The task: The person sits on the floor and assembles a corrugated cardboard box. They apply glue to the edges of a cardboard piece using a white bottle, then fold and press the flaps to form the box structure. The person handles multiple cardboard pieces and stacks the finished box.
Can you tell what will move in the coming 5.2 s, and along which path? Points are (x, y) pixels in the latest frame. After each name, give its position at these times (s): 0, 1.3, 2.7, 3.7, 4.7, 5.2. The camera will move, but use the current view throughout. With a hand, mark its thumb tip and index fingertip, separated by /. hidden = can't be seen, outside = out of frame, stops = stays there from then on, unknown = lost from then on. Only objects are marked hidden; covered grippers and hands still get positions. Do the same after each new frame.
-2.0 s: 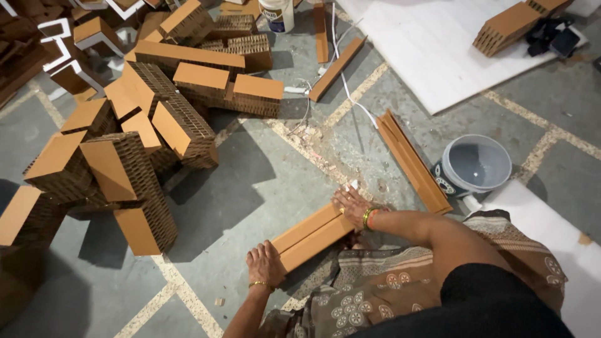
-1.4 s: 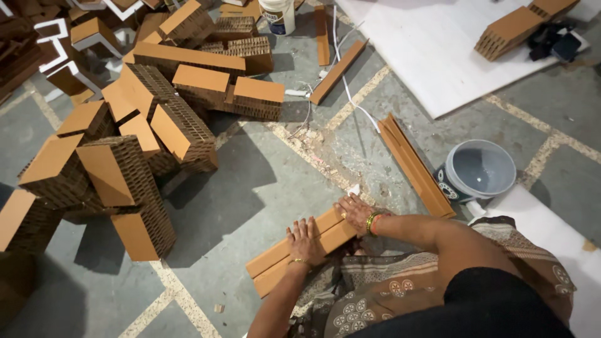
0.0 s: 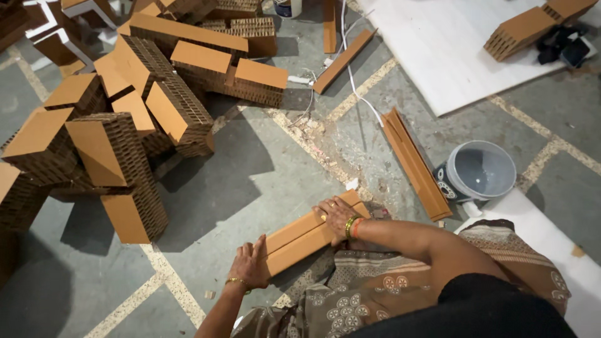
right hand: (336, 247)/(315, 207) (362, 227)/(326, 197) stops

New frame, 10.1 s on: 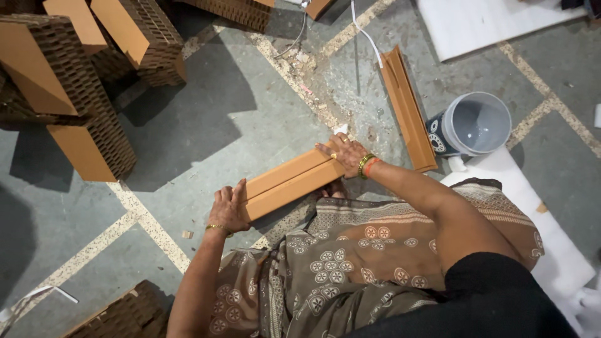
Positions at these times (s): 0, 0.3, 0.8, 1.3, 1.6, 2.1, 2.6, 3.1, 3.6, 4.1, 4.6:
left hand: (248, 228)/(242, 179) (247, 229)/(242, 179) (246, 228)/(241, 180) (247, 228)/(241, 180) (247, 229)/(242, 180) (247, 229)/(242, 180) (245, 221)/(240, 178) (260, 216)/(241, 187) (259, 195)/(247, 189) (251, 200)/(243, 189) (252, 198)/(249, 195)
right hand: (341, 173)/(316, 144) (340, 174)/(315, 144) (338, 175)/(315, 144) (337, 177)/(316, 145) (338, 177)/(315, 146) (338, 178)/(316, 146) (320, 165)/(317, 143) (320, 156)/(321, 151) (318, 162)/(316, 151) (253, 198)/(245, 180) (319, 153)/(317, 136)

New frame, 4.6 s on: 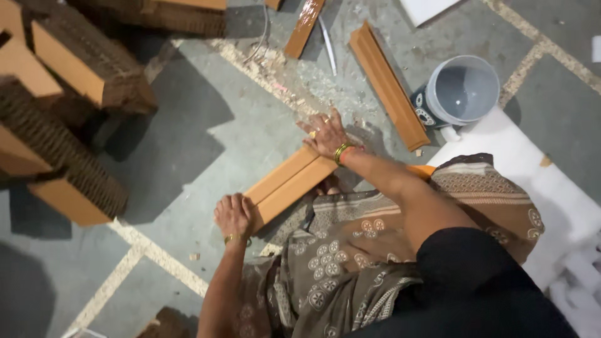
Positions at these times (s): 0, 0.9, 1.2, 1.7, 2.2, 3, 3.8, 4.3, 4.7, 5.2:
honeycomb cardboard block with brown edge strips: (285, 183) (283, 182) (276, 183) (281, 190) (283, 184) (261, 176) (271, 186) (266, 192) stops
left hand: (245, 200)/(241, 197) (238, 194)/(227, 184) (220, 195)/(204, 189) (255, 188)/(245, 177) (201, 212)/(191, 213) (170, 223)/(193, 209) (246, 179)/(229, 173) (269, 172)/(248, 158) (203, 203)/(185, 195) (242, 189)/(224, 177)
right hand: (305, 140)/(299, 122) (306, 138)/(301, 123) (306, 136)/(300, 120) (272, 183)/(262, 168) (333, 119)/(337, 109) (335, 118)/(319, 130) (290, 152)/(291, 130) (292, 149)/(287, 127) (297, 147)/(292, 127) (258, 176)/(251, 157)

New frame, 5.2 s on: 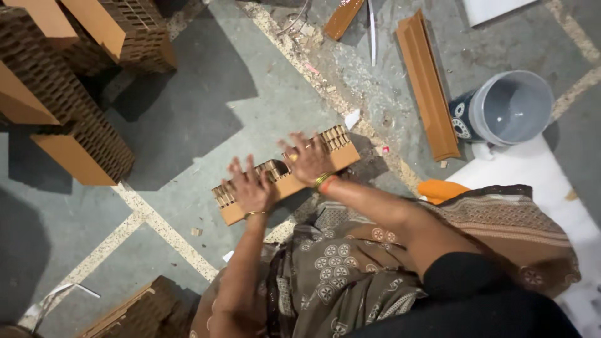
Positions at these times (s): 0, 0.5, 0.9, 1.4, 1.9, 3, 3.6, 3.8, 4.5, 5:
honeycomb cardboard block with brown edge strips: (286, 176) (295, 173) (287, 172) (288, 175) (287, 167) (292, 175) (296, 173) (298, 175) (297, 178) (302, 179)
left hand: (263, 170)/(247, 155) (205, 192)/(194, 189) (201, 187)/(222, 190) (203, 188)/(222, 189) (207, 186)/(217, 192) (287, 139)/(278, 129) (248, 154)/(237, 150) (234, 169)/(225, 165) (317, 142)/(308, 125) (240, 167)/(220, 160)
right hand: (282, 160)/(278, 139) (358, 107)/(362, 98) (354, 129)/(346, 134) (358, 124)/(348, 131) (362, 114)/(354, 129) (286, 137)/(286, 115) (334, 118)/(343, 122) (335, 121)/(346, 126) (336, 132)/(335, 128) (337, 134)/(335, 129)

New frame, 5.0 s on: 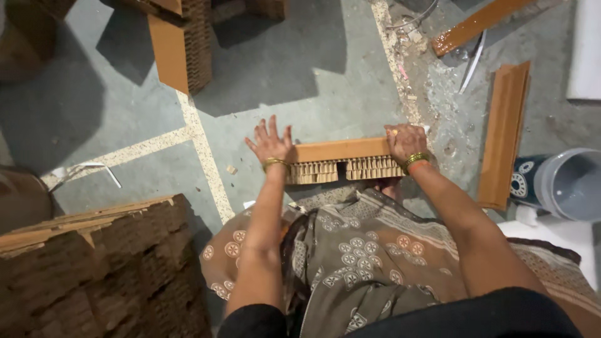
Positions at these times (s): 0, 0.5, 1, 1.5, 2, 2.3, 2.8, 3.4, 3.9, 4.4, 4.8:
left hand: (291, 127)/(275, 115) (280, 130)/(280, 136) (275, 135)/(272, 145) (287, 145)/(280, 149) (286, 142)/(279, 149) stops
right hand: (388, 132)/(386, 128) (302, 143)/(303, 141) (342, 152)/(353, 145) (372, 137)/(379, 141) (376, 133)/(381, 139) stops

